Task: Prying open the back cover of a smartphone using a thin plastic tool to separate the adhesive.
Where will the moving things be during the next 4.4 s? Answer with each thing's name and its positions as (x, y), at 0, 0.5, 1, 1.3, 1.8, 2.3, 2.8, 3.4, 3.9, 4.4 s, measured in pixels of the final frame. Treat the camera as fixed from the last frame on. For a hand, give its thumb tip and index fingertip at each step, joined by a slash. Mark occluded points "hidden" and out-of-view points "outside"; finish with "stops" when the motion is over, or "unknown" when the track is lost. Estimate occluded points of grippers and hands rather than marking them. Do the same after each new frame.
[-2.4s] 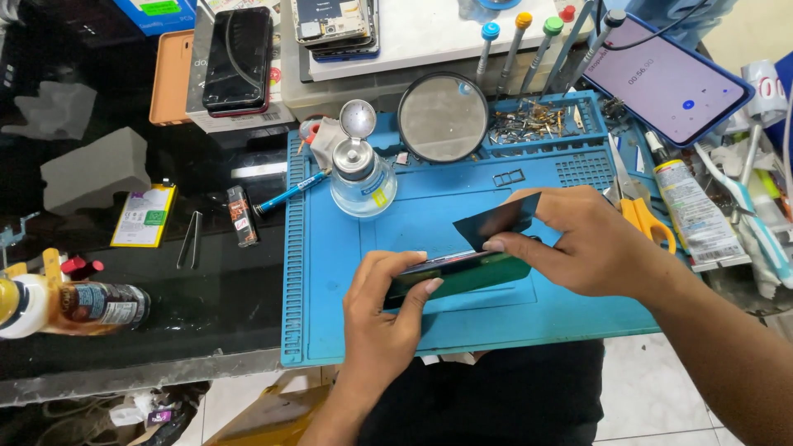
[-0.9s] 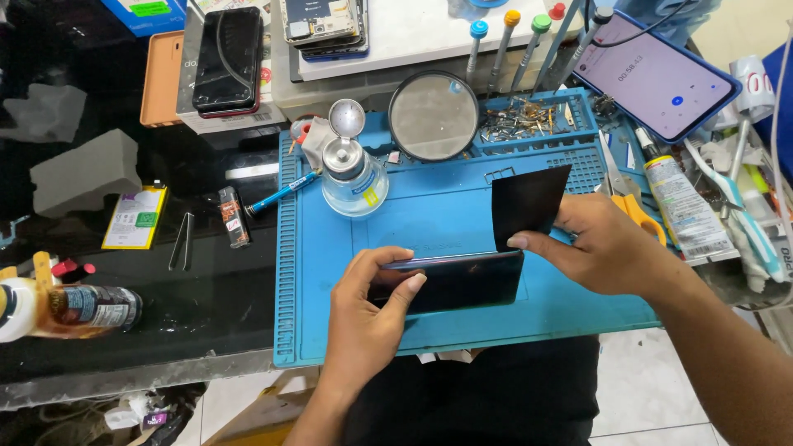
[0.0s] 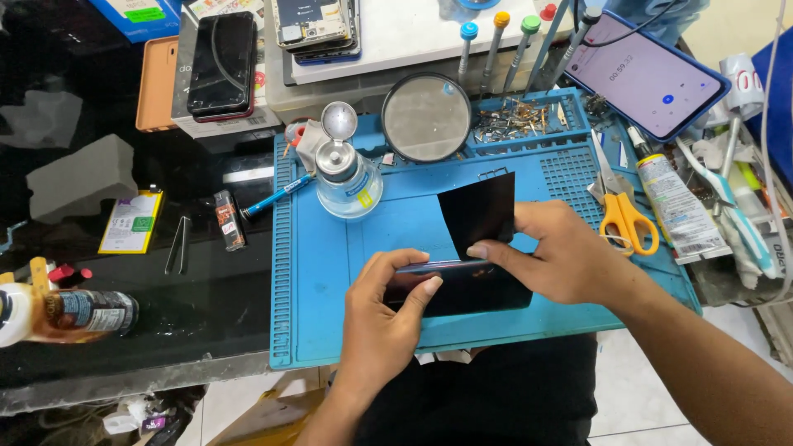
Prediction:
iridescent purple-blue smartphone: (456, 287) (458, 288) (456, 288) (448, 281) (444, 258) (443, 260) (441, 262) (454, 256) (451, 254) (443, 245)
thin black plastic pry sheet: (478, 214) (480, 209) (509, 213) (539, 204) (534, 195) (525, 200) (519, 209) (559, 193) (587, 196) (469, 114)
left hand: (435, 283)/(428, 260) (437, 284)/(430, 261) (430, 284)/(424, 261) (422, 278)/(415, 255) (417, 257)/(412, 242) (416, 260)/(410, 245) (440, 268)/(426, 244) (472, 255)/(462, 240) (466, 253)/(459, 234) (426, 238)/(419, 241)
right hand: (477, 251)/(472, 246) (474, 253)/(484, 256) (497, 253)/(503, 253) (521, 248)/(522, 242) (520, 236)/(531, 230) (508, 238)/(499, 221) (503, 242)/(518, 240) (528, 237)/(573, 250) (528, 232)/(530, 235) (467, 175)/(483, 176)

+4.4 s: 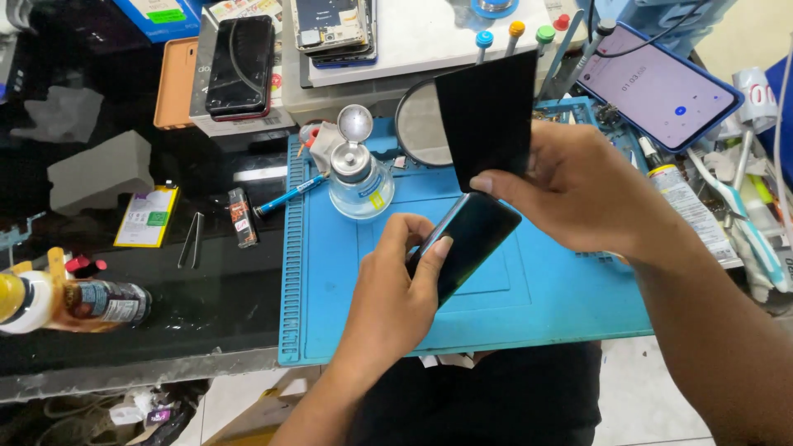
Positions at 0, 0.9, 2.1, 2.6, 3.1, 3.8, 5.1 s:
iridescent purple-blue smartphone: (458, 250) (444, 259) (413, 273) (413, 273) (410, 269) (413, 266) (415, 264)
thin black plastic pry sheet: (488, 123) (482, 125) (344, 91) (346, 86) (430, 98) (458, 133) (495, 133)
left hand: (442, 242)/(434, 245) (431, 230)/(440, 224) (425, 232)/(401, 254) (425, 233)/(397, 256) (416, 232)/(397, 253) (415, 233)/(396, 255) (411, 228)/(409, 233)
right hand: (484, 182)/(500, 183) (467, 186)/(457, 168) (362, 138)/(379, 141) (362, 135)/(380, 140) (414, 160)/(409, 142) (443, 193)/(442, 182) (460, 189)/(462, 170)

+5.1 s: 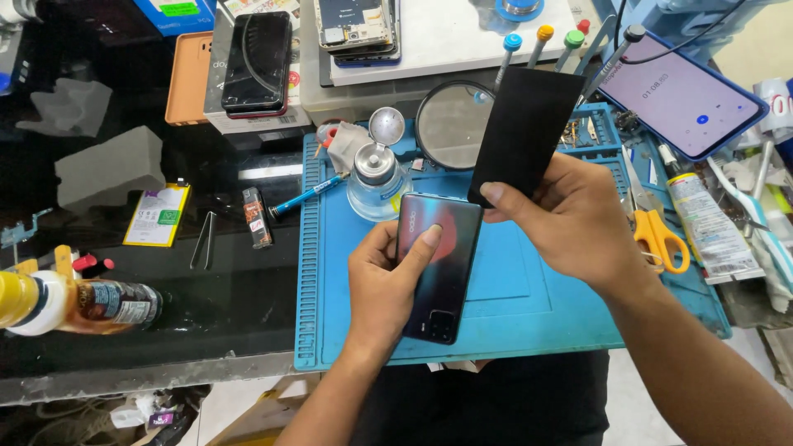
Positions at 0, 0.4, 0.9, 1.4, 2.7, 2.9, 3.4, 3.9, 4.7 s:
iridescent purple-blue smartphone: (437, 269) (428, 264) (429, 265) (424, 258) (433, 266) (434, 265) (432, 269) (433, 283) (445, 292)
thin black plastic pry sheet: (525, 138) (516, 137) (516, 149) (498, 167) (526, 151) (527, 151) (527, 155) (397, 94) (395, 94)
left hand: (434, 232)/(431, 237) (416, 227)/(414, 230) (419, 221)/(417, 234) (408, 213)/(407, 229) (427, 225)/(422, 231) (427, 225)/(422, 231) (429, 228)/(422, 234) (422, 242)/(390, 206) (445, 246)/(421, 214)
right hand: (487, 194)/(488, 174) (470, 187)/(468, 170) (470, 192)/(465, 186) (463, 205)/(460, 198) (481, 185)/(481, 183) (483, 187)/(480, 183) (479, 187)/(481, 191) (394, 139)/(395, 141) (398, 136)/(392, 133)

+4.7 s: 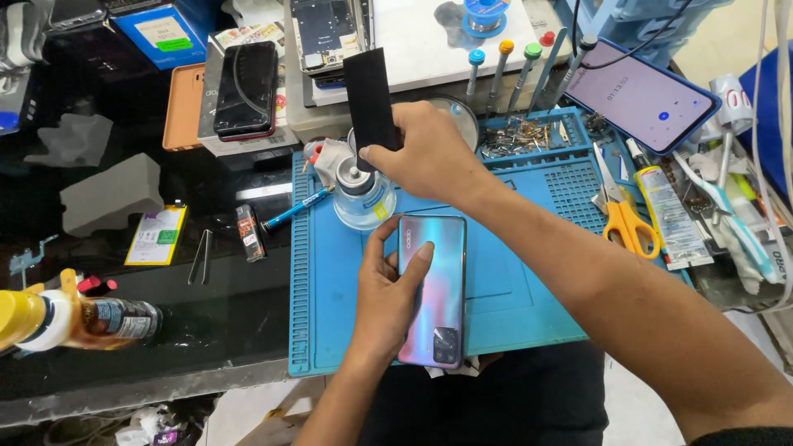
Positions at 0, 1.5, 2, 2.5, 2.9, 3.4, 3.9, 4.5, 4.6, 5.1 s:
thin black plastic pry sheet: (372, 108) (483, 143) (479, 153) (483, 159) (483, 162) (491, 165) (496, 172) (508, 179) (507, 176) (506, 171)
right hand: (377, 146)/(371, 143) (466, 185)/(460, 183) (461, 195)/(452, 185) (462, 197)/(452, 187) (459, 198)/(452, 187) (458, 200)/(455, 194) (460, 206)/(456, 199) (469, 213)/(465, 207) (471, 211)/(467, 206) (468, 202)/(470, 195)

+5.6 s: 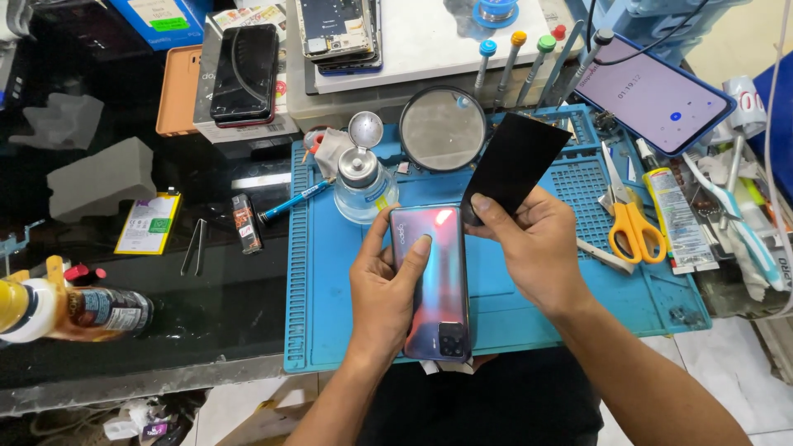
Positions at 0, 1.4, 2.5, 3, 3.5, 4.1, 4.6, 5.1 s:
iridescent purple-blue smartphone: (432, 282) (436, 283) (436, 282) (435, 282) (436, 281) (436, 253) (434, 253) (428, 250)
thin black plastic pry sheet: (514, 170) (531, 173) (518, 169) (522, 175) (519, 167) (530, 141) (495, 143) (494, 165)
left hand: (427, 237)/(398, 203) (430, 238)/(403, 204) (433, 239)/(404, 204) (430, 237)/(403, 202) (435, 240)/(393, 197) (443, 231)/(398, 196) (427, 231)/(407, 198) (416, 232)/(395, 200)
right hand: (477, 198)/(478, 195) (484, 199)/(483, 196) (478, 203)/(474, 195) (479, 205)/(475, 203) (482, 201)/(476, 201) (481, 192)/(477, 187) (443, 202)/(463, 214) (440, 208)/(484, 235)

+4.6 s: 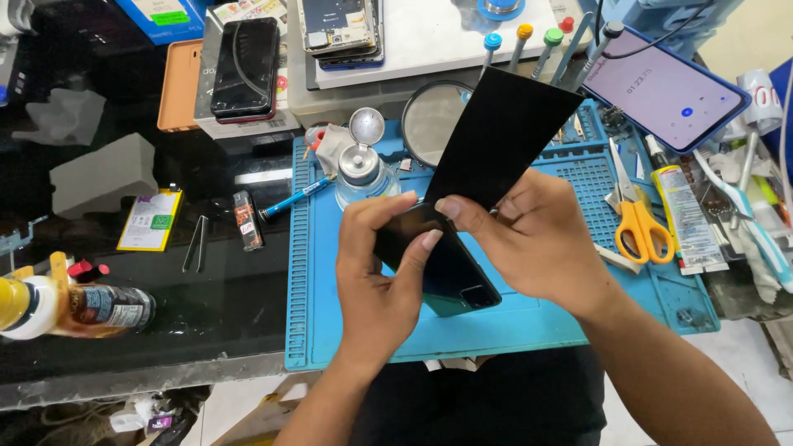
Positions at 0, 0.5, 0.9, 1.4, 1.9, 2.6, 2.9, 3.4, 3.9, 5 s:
iridescent purple-blue smartphone: (437, 255) (432, 251) (433, 252) (436, 256) (439, 254) (429, 249) (431, 254) (439, 254) (435, 256) (463, 275)
thin black plastic pry sheet: (501, 142) (499, 165) (489, 155) (493, 145) (511, 153) (499, 181) (505, 187) (522, 194) (514, 182) (350, 99)
left hand: (430, 232)/(410, 198) (420, 233)/(398, 201) (426, 235)/(404, 202) (429, 236)/(405, 204) (434, 234)/(413, 197) (412, 228)/(381, 193) (423, 235)/(390, 198) (439, 240)/(407, 201) (432, 244)/(400, 206) (427, 266)/(401, 247)
right hand: (447, 203)/(468, 214) (444, 208)/(489, 236) (435, 199)/(465, 225) (434, 197)/(446, 212) (451, 208)/(461, 217) (467, 228)/(459, 218) (465, 221)/(462, 220) (476, 218)/(473, 211) (471, 223)/(469, 218) (364, 145)/(378, 150)

